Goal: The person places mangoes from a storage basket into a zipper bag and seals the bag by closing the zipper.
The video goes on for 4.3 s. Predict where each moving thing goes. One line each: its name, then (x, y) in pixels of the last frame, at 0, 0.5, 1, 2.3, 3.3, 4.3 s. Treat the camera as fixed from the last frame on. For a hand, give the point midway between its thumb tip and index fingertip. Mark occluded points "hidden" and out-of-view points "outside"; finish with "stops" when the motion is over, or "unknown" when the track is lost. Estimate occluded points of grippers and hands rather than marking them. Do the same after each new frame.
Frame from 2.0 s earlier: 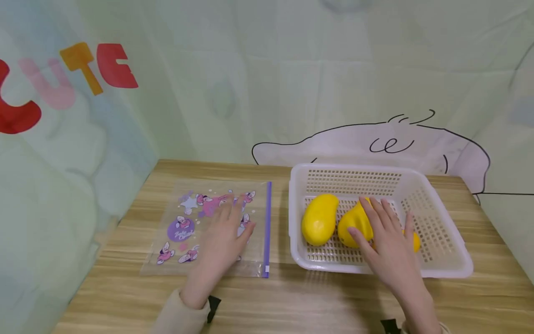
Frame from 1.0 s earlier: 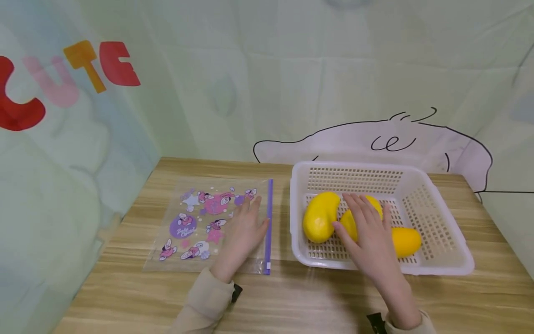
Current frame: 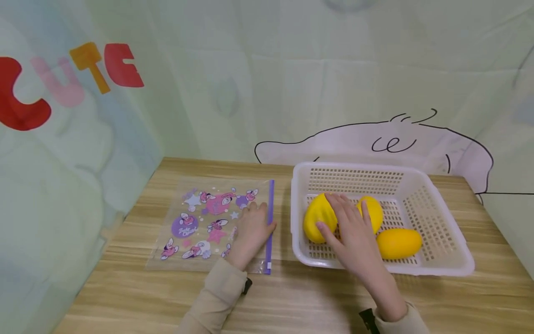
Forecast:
clear zipper bag with purple cartoon print: (213, 225) (213, 225) (213, 224) (215, 220) (226, 221) (238, 220)
left hand: (261, 217) (261, 218) (259, 219) (250, 214) (254, 218) (260, 212)
right hand: (310, 208) (305, 208) (300, 209) (293, 210) (286, 209) (271, 198)

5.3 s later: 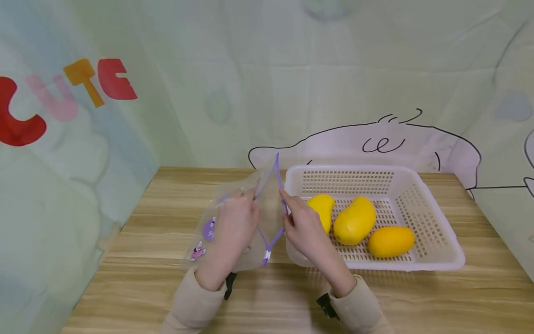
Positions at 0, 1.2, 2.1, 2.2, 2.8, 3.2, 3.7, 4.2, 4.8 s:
left hand: (244, 197) (213, 199) (237, 195) stops
right hand: (271, 202) (279, 205) (275, 204) (276, 204) (286, 205) (293, 206) (300, 202) (301, 206) (299, 211)

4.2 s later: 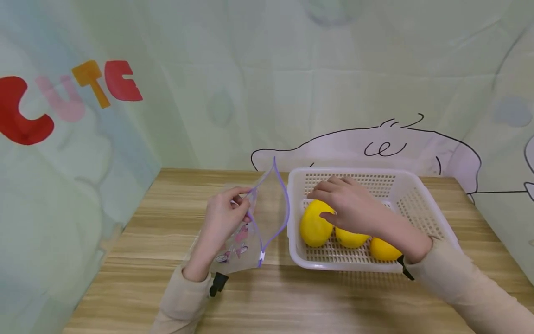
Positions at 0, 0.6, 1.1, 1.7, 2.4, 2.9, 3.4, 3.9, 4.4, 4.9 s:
yellow mango: (317, 222) (317, 222) (317, 222) (317, 222) (318, 217) (317, 216) (318, 215) (320, 214) (320, 210) (319, 202)
right hand: (304, 208) (302, 213) (300, 214) (304, 221) (305, 219) (302, 219) (303, 219) (306, 216) (307, 211) (306, 203)

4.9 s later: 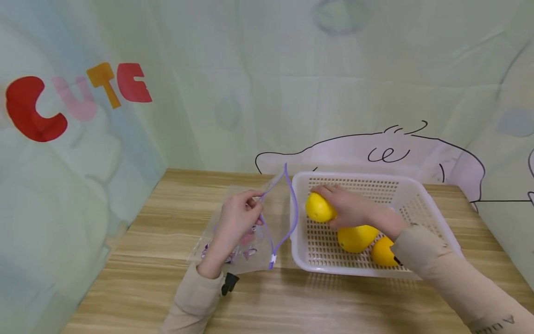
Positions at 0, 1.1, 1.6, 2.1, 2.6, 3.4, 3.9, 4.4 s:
yellow mango: (322, 206) (323, 196) (317, 198) (308, 200) (302, 202) (289, 208) (286, 209) (284, 209)
right hand: (309, 206) (309, 197) (303, 198) (295, 200) (289, 202) (278, 209) (274, 209) (273, 210)

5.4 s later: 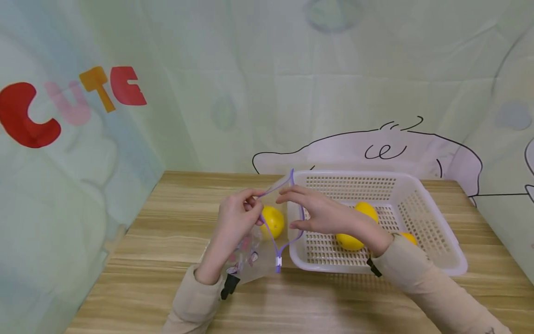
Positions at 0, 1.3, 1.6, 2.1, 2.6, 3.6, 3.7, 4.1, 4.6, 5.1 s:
yellow mango: (357, 226) (357, 226) (357, 226) (353, 227) (353, 227) (352, 226) (352, 226) (352, 224) (351, 221) (348, 218)
left hand: (255, 198) (247, 191) (247, 191) (249, 191) stops
right hand: (274, 213) (321, 219) (330, 232) (332, 235) (334, 237) (335, 232) (334, 232) (336, 231) (335, 228) (331, 225)

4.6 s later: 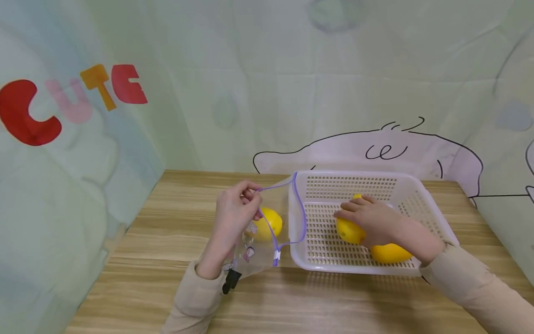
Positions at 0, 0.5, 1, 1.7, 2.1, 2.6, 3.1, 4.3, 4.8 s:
yellow mango: (353, 221) (350, 218) (346, 217) (338, 213) (333, 208) (324, 206) (311, 214) (292, 215) (288, 215)
right hand: (336, 228) (332, 225) (329, 224) (322, 219) (319, 212) (312, 209) (301, 218) (284, 217) (279, 218)

